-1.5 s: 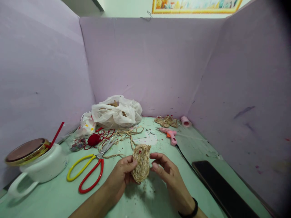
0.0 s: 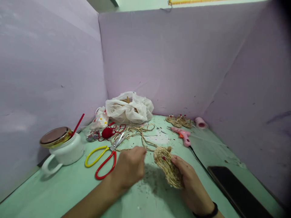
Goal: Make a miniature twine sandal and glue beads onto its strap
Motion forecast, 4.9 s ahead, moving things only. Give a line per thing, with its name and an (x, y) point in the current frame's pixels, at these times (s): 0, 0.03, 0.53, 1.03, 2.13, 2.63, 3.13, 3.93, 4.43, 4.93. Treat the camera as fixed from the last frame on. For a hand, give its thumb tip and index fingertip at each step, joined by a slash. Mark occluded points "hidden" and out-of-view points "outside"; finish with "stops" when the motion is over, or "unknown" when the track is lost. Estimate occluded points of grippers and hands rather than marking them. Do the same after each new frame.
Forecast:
miniature twine sandal: (168, 167) (169, 166) (172, 166) (176, 166) (152, 152) (181, 152) (183, 152) (171, 160) (167, 156) (157, 152)
red and yellow scissors: (107, 155) (107, 155) (109, 149) (104, 134) (133, 162) (138, 165) (143, 167) (143, 167) (130, 156) (133, 160)
left hand: (140, 155)/(143, 157) (136, 153)/(138, 154) (101, 155)/(108, 144) (114, 134)/(112, 136) (146, 155)/(138, 149) (147, 164)/(147, 159) (134, 173)/(142, 155) (134, 171)/(142, 157) (143, 151)/(138, 149) (143, 156)/(139, 149)
right hand: (169, 157)/(167, 159) (170, 156)/(169, 159) (171, 156)/(170, 158) (177, 158)/(175, 157) (171, 156)/(165, 159) (179, 153)/(179, 158) (183, 156)/(178, 169) (167, 164)/(165, 181) (171, 157)/(164, 158) (171, 161)/(169, 161)

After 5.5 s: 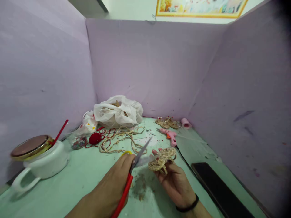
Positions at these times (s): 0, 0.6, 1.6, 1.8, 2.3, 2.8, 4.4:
miniature twine sandal: (162, 160) (164, 162) (163, 163) (165, 163) (162, 162) (163, 163) (143, 169)
red and yellow scissors: (130, 172) (141, 179) (141, 182) (141, 183) (89, 149) (89, 163) (88, 158)
left hand: (134, 176)/(139, 165) (133, 187)/(141, 169) (131, 187)/(141, 176) (134, 188)/(141, 181) (89, 152)/(89, 150) (87, 163)/(88, 162) (137, 177)/(138, 173)
right hand: (163, 162)/(163, 152) (166, 155)/(166, 151) (166, 157)/(164, 153) (167, 156)/(166, 152) (162, 162)/(165, 153) (160, 163)/(161, 153) (149, 176)/(146, 161)

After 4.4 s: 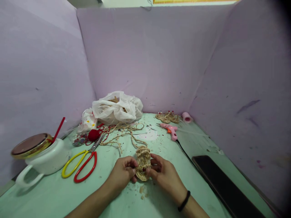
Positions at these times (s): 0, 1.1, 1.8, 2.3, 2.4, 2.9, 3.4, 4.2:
miniature twine sandal: (143, 163) (143, 169) (142, 162) (122, 138) (116, 134) (135, 150) (178, 148) (152, 169)
left hand: (137, 171)/(138, 167) (135, 175)/(136, 178) (132, 166)/(131, 162) (114, 145)/(115, 146) (109, 142)/(109, 143) (123, 157)/(127, 155) outside/(184, 217) (146, 155)/(145, 154)
right hand: (149, 170)/(146, 155) (151, 177)/(150, 178) (157, 155)/(156, 159) (162, 152)/(162, 156) (163, 152)/(163, 156) (163, 150)/(159, 151) (179, 145)/(181, 140) (153, 162)/(151, 150)

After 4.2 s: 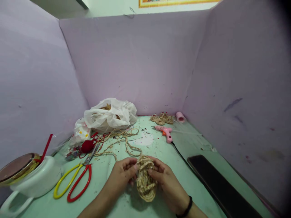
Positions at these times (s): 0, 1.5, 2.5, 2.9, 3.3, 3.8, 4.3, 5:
miniature twine sandal: (146, 179) (143, 185) (143, 185) (144, 185) (144, 184) (144, 184) (143, 181) (135, 171)
left hand: (139, 164)/(140, 162) (139, 175)/(142, 168) (137, 173)/(141, 174) (138, 172)/(140, 169) (134, 167)/(135, 165) (135, 167)/(135, 167) (134, 195)/(138, 188) (139, 171)/(136, 174)
right hand: (146, 171)/(145, 157) (148, 172)/(142, 166) (147, 170)/(143, 171) (150, 166)/(146, 163) (149, 165)/(146, 165) (151, 165)/(147, 163) (155, 193)/(148, 186) (144, 172)/(144, 167)

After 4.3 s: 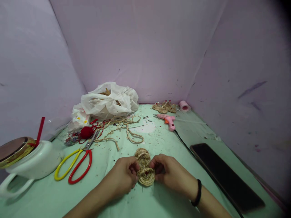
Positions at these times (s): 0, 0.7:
miniature twine sandal: (145, 167) (137, 158)
left hand: (136, 180)/(140, 174) (142, 158)/(138, 160)
right hand: (157, 178)/(150, 171) (147, 158)/(147, 153)

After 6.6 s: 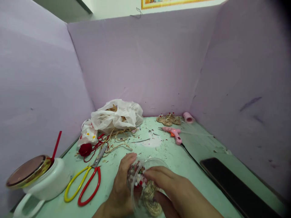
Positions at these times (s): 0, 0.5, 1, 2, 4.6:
clear plastic cup of beads: (146, 185) (148, 185) (143, 180) (142, 165) (141, 178)
left hand: (141, 184)/(133, 159) (140, 180)/(134, 160) (140, 178)/(130, 155) (139, 172)/(129, 151) (137, 175)/(127, 155)

